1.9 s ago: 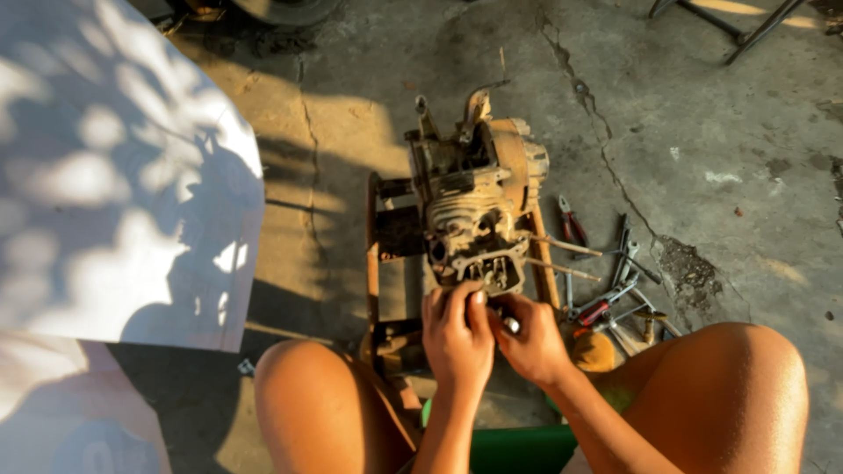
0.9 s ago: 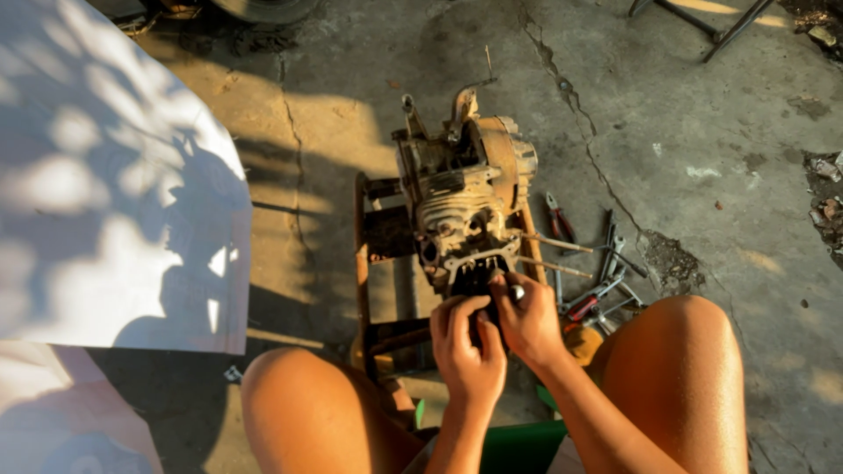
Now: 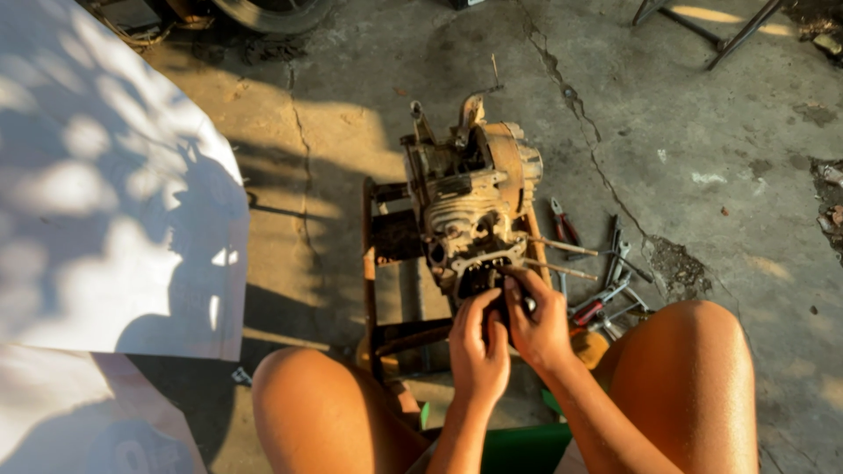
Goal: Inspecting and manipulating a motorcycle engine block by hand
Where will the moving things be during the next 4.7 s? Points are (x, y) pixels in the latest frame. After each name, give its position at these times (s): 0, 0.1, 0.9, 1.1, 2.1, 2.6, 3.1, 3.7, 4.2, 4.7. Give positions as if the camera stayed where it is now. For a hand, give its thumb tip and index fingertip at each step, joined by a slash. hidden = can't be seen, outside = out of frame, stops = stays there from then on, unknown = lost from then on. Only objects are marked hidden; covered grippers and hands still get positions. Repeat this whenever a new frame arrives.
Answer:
dark dirty rag: (495, 308) (495, 311) (497, 309) (499, 313) (496, 306) (493, 306) (479, 296) (486, 294) stops
left hand: (495, 324)/(499, 294) (495, 324)/(499, 295) (502, 329)/(494, 291) (510, 335)/(481, 288) (495, 318)/(480, 286) (489, 314)/(489, 310) (475, 317)/(464, 303) (493, 309)/(482, 301) (485, 312)/(473, 302) (483, 316)/(473, 303)
right hand: (511, 288)/(501, 272) (509, 287)/(503, 273) (502, 292)/(508, 286) (503, 295)/(504, 282) (495, 318)/(493, 303) (489, 316)/(488, 300) (488, 312)/(482, 278) (487, 308)/(476, 285) (495, 313)/(480, 292) (493, 315)/(495, 299)

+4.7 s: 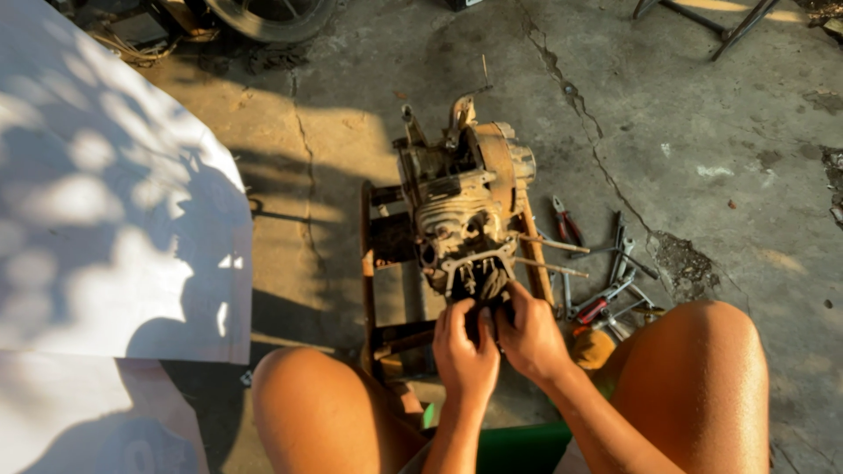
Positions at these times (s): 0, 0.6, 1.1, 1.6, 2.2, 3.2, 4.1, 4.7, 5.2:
dark dirty rag: (487, 298) (475, 299) (471, 296) (476, 307) (483, 319) (474, 302) (462, 291) stops
left hand: (484, 317)/(474, 305) (455, 325)/(439, 311) (473, 314)/(462, 305) (488, 333)/(481, 328) (490, 339)/(482, 351) (473, 305)/(466, 308) (469, 310)/(460, 297) (470, 310)/(477, 321) (477, 318)/(463, 300)
right hand: (494, 316)/(497, 300) (499, 327)/(496, 284) (471, 321)/(463, 286) (482, 337)/(468, 325) (480, 346)/(469, 338) (478, 339)/(483, 286) (474, 323)/(488, 289) (480, 347)/(487, 280) (477, 326)/(479, 291)

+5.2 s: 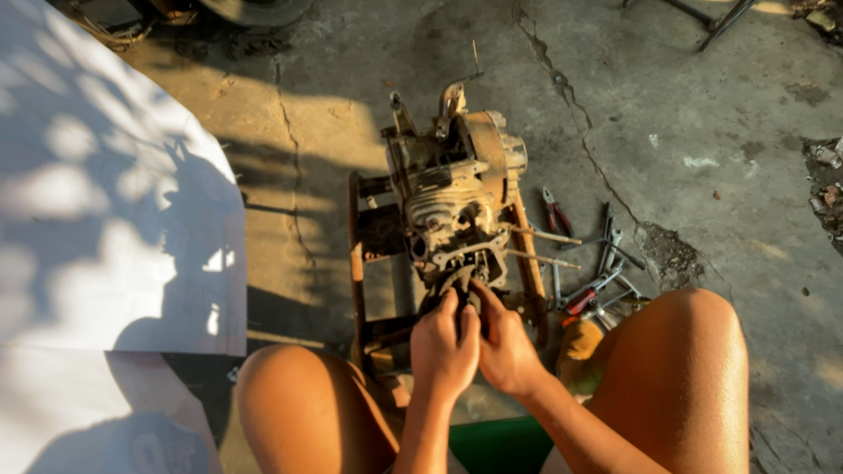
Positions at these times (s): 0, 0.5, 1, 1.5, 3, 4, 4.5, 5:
dark dirty rag: (456, 288) (449, 295) (451, 295) (452, 296) (463, 293) (476, 291) stops
left hand: (469, 312)/(455, 294) (476, 312)/(463, 295) (469, 315)/(458, 299) (462, 314)/(462, 314) (473, 312)/(465, 295) (481, 303)/(481, 291) (495, 300)/(489, 286) (491, 300)/(489, 313)
right hand: (469, 319)/(471, 284) (472, 321)/(467, 285) (467, 323)/(463, 295) (462, 325)/(467, 294) (473, 317)/(472, 279) (479, 313)/(489, 271) (484, 316)/(483, 273) (493, 319)/(489, 298)

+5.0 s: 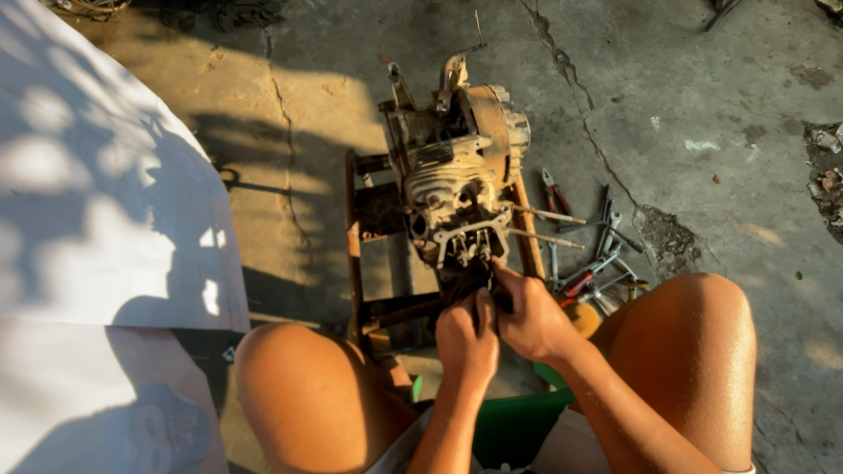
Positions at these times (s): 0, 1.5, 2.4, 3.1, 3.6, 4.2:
left hand: (487, 295)/(485, 308) (466, 285)/(454, 292) (482, 305)/(471, 292) (483, 305)/(470, 290) (476, 304)/(472, 291) (471, 295)/(467, 301)
right hand: (489, 314)/(485, 293) (469, 314)/(461, 304) (492, 277)/(502, 274) (488, 279)/(502, 277) (486, 282)/(499, 278) (469, 291)/(476, 287)

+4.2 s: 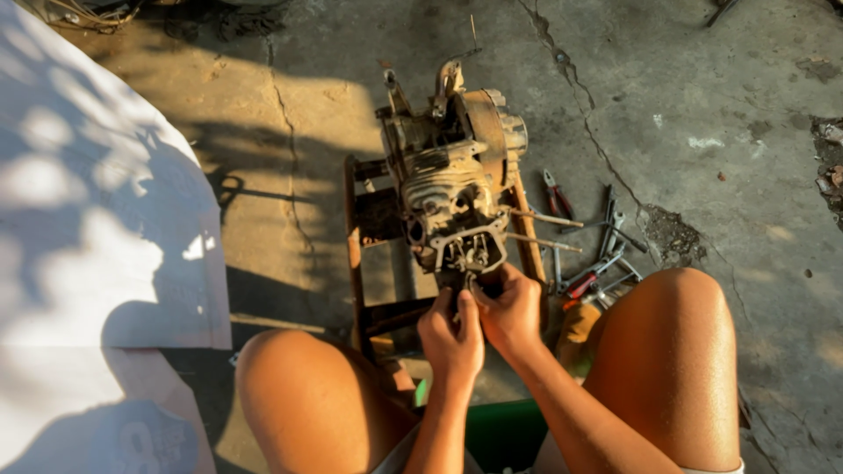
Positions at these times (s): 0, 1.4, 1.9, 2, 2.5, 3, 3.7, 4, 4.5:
dark dirty rag: (468, 282) (470, 285) (468, 285) (468, 284) (464, 291) (455, 290) (460, 283) (453, 269) (461, 277)
left hand: (471, 293)/(468, 299) (468, 289)/(457, 285) (477, 305)/(455, 285) (476, 304)/(458, 285) (472, 312)/(463, 301) (446, 303)/(445, 281) (446, 284)/(433, 278) (453, 280)/(440, 263) (451, 284)/(435, 277)
right hand: (470, 289)/(476, 285) (479, 275)/(484, 286) (485, 274)/(494, 283) (481, 275)/(490, 283) (460, 273)/(468, 282) (462, 272)/(453, 289) (471, 272)/(471, 292) (486, 275)/(486, 305) (484, 273)/(488, 302)

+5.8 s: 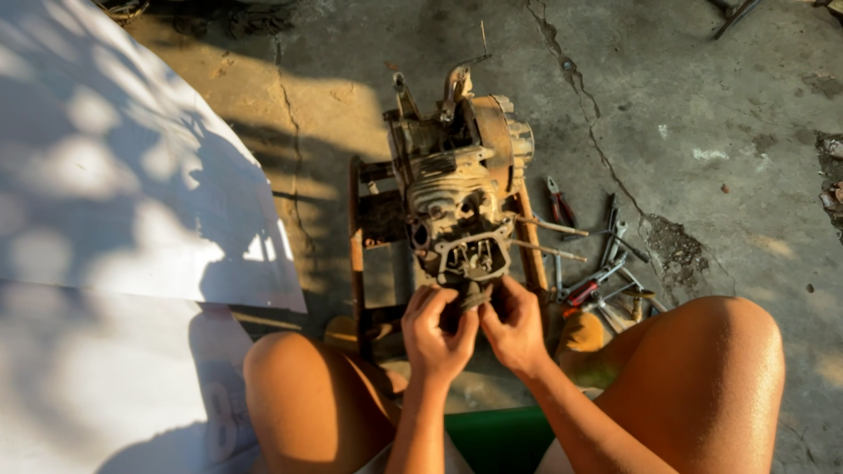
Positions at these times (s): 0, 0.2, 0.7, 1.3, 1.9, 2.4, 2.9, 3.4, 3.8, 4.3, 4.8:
dark dirty rag: (472, 294) (479, 294) (483, 280) (475, 282) (471, 281) (474, 286) (471, 297) (473, 308) (465, 318) (466, 310) (465, 292)
left hand: (474, 305)/(463, 301) (479, 300)/(466, 296) (472, 305)/(462, 291) (470, 305)/(465, 301) (461, 301)/(443, 281) (454, 299)/(441, 287) (455, 299)/(446, 288) (461, 308)/(446, 305) (443, 302)/(450, 301) (446, 303)/(452, 316) (446, 276)/(450, 293)
right hand: (474, 303)/(475, 300) (486, 299)/(486, 296) (491, 280)/(496, 276) (480, 278)/(482, 271) (484, 284)/(481, 271) (497, 290)/(502, 273) (478, 304)/(482, 290) (480, 300)/(485, 315) (470, 301)/(479, 322) (464, 301)/(476, 316) (461, 286)/(470, 299)

